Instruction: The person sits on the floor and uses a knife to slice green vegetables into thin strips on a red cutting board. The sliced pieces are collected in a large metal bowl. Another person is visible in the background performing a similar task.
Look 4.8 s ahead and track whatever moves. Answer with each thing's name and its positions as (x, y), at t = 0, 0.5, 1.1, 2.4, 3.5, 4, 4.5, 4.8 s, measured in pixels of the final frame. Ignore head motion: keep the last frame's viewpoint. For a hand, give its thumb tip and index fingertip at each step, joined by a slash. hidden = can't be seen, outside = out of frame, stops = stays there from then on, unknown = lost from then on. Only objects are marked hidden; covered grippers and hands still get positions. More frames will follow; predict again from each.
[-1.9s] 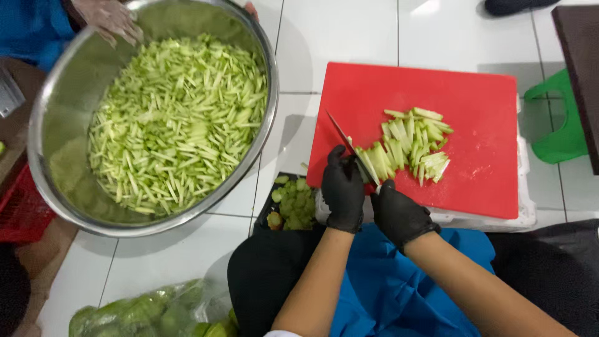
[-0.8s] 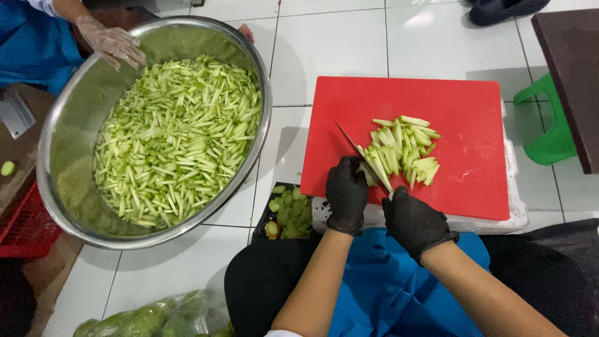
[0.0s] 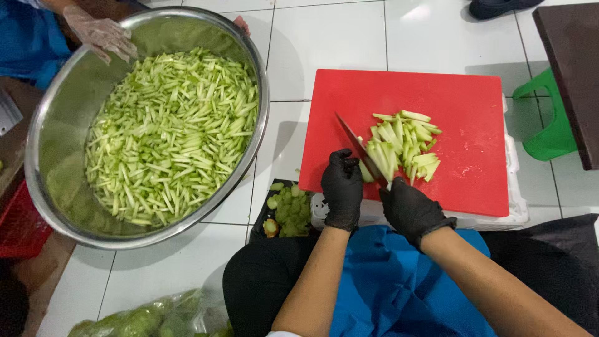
white-handled kitchen knife: (374, 170) (369, 166) (367, 168) (366, 173) (375, 168) (358, 179) (354, 172) (351, 172)
stack of chayote slices: (364, 169) (363, 171) (362, 172) (360, 171) (348, 173) stops
left hand: (356, 163)/(350, 151) (356, 166)/(349, 153) (354, 169)/(346, 154) (351, 168)/(342, 156) (343, 170)/(336, 157) (339, 173)/(331, 156) stops
right hand: (381, 191)/(394, 192) (379, 194)/(392, 194) (374, 193)/(388, 191) (377, 203)/(392, 203) (381, 193)/(393, 194) (369, 206)/(383, 205) (364, 195)/(376, 195) (363, 199)/(372, 194)

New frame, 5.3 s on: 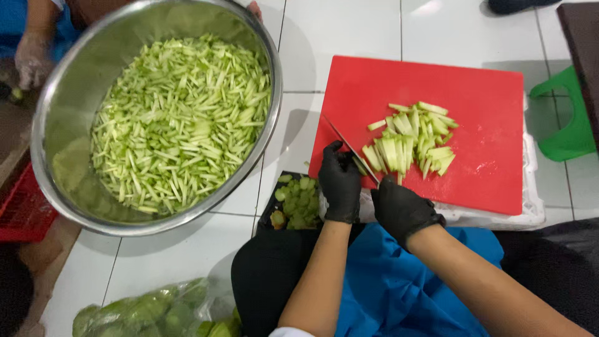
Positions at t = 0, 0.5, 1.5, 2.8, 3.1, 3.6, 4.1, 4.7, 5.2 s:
white-handled kitchen knife: (364, 166) (363, 165) (360, 157) (483, 122) (476, 131) (472, 116) (480, 120) stops
red cutting board: (421, 131) (421, 131) (421, 131) (421, 131) (421, 142) (436, 137) (436, 137) (436, 137) (415, 131)
white plastic crate: (447, 213) (447, 213) (447, 213) (447, 213) (447, 213) (447, 213) (447, 213) (447, 213) (424, 216)
bunch of green chayote strips: (413, 139) (413, 139) (413, 139) (435, 149) (451, 158) stops
left hand: (351, 155)/(340, 142) (349, 156)/(339, 144) (351, 153)/(342, 143) (392, 172)/(398, 142) (358, 157)/(352, 136) (395, 200)/(386, 177) (386, 195)/(385, 175) (394, 215)/(397, 203) (320, 158)/(308, 149)
right hand: (375, 192)/(386, 190) (376, 191)/(384, 190) (373, 189)/(384, 186) (489, 155)/(511, 144) (482, 163)/(499, 154) (478, 151)/(497, 145) (421, 214)/(422, 199) (449, 168)/(454, 156) (532, 178)/(524, 175)

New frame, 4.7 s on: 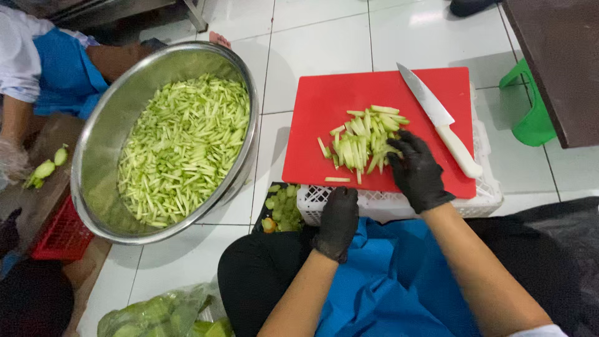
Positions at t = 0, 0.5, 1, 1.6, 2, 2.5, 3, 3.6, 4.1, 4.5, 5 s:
white plastic crate: (393, 204) (389, 206) (389, 208) (415, 212) stops
bunch of green chayote strips: (366, 139) (366, 139) (366, 139) (360, 131) (353, 134) (161, 122) hidden hidden hidden hidden hidden
small handful of chayote strips: hidden hidden hidden hidden hidden (322, 118) (325, 136) (358, 188) (342, 199) (340, 213) (234, 207)
left hand: (354, 206)/(356, 195) (291, 162)/(282, 156) (316, 181)/(281, 172) (362, 135)/(361, 121) (352, 122)/(358, 108) (153, 116)/(142, 109) (230, 113)/(248, 103) (347, 204)/(388, 216) (346, 204)/(371, 194) (342, 202)/(353, 197) (241, 196)/(263, 181)
right hand: (393, 158)/(395, 146) (487, 162)/(483, 160) (472, 161)/(482, 146) (368, 135)/(371, 120) (386, 124)/(377, 114) (178, 91)/(177, 79) (340, 100)/(333, 89) (354, 180)/(341, 168) (350, 215)/(342, 190) (345, 222)/(334, 204) (253, 227)/(242, 210)

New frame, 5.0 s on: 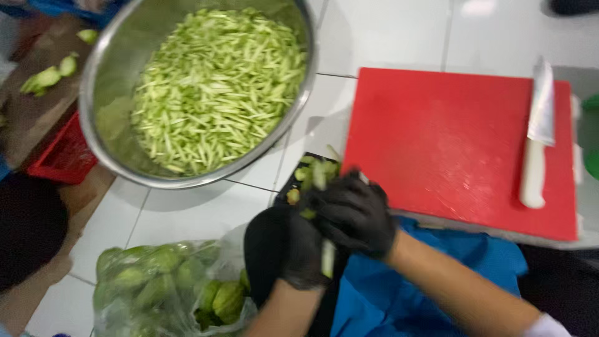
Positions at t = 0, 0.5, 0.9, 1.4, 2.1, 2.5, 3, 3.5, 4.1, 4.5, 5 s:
red cutting board: (461, 148) (461, 148) (461, 148) (461, 148) (446, 162) (453, 154) (459, 157) (449, 166) stops
white plastic crate: (459, 229) (459, 229) (459, 229) (459, 229) (436, 234) (440, 226) (445, 232) (437, 254) stops
green chayote: hidden hidden hidden hidden hidden hidden hidden hidden (216, 299) (410, 217) (442, 194)
left hand: (303, 181)/(331, 170) (217, 131)/(222, 117) (411, 247)/(415, 223) (426, 233)/(421, 232) (363, 174)/(334, 160) (365, 184)/(356, 167) (363, 188)/(340, 170) (230, 271)/(227, 273) (238, 307)/(215, 290) (257, 285)/(248, 272) (237, 280)/(237, 266)
right hand: (324, 225)/(319, 204) (363, 140)/(359, 115) (445, 245)/(443, 233) (477, 248)/(478, 240) (552, 244)/(598, 243) (544, 236)/(579, 228) (533, 227)/(569, 223) unknown

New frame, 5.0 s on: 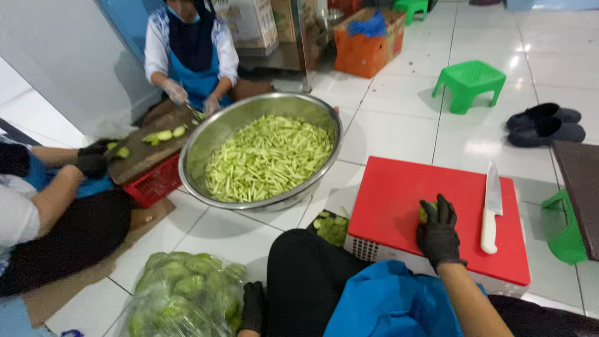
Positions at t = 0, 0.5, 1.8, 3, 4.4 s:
white-handled kitchen knife: (491, 205) (473, 181) (460, 197) (434, 202) (511, 207)
green chayote: (425, 214) (411, 196) (423, 197) (426, 196) (420, 193)
green chayote: hidden (225, 300) (381, 168) stops
left hand: (260, 289)/(261, 279) (243, 293)/(233, 282) (431, 196)/(424, 179) (433, 188)/(425, 179) (450, 203)/(448, 200)
right hand: (419, 225)/(417, 200) (458, 211)/(473, 198) (465, 223)/(474, 219) (441, 227)/(448, 235) (505, 230)/(494, 236)

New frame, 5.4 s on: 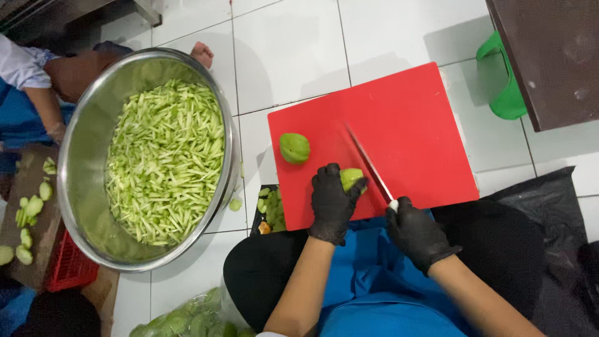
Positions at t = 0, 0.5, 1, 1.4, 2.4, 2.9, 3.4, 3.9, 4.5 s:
white-handled kitchen knife: (381, 183) (371, 198) (363, 194) (358, 177) (365, 188) (357, 177) (365, 183) (362, 188) (363, 173)
left hand: (362, 179)/(340, 165) (346, 167)/(342, 167) stops
right hand: (390, 208)/(400, 210) (384, 226)/(395, 220) (377, 224)/(387, 226) (368, 201)/(376, 200) (374, 218)/(385, 220) (367, 203)/(374, 187) (375, 213)/(381, 203) (371, 219)/(382, 219) (368, 203)/(374, 173)

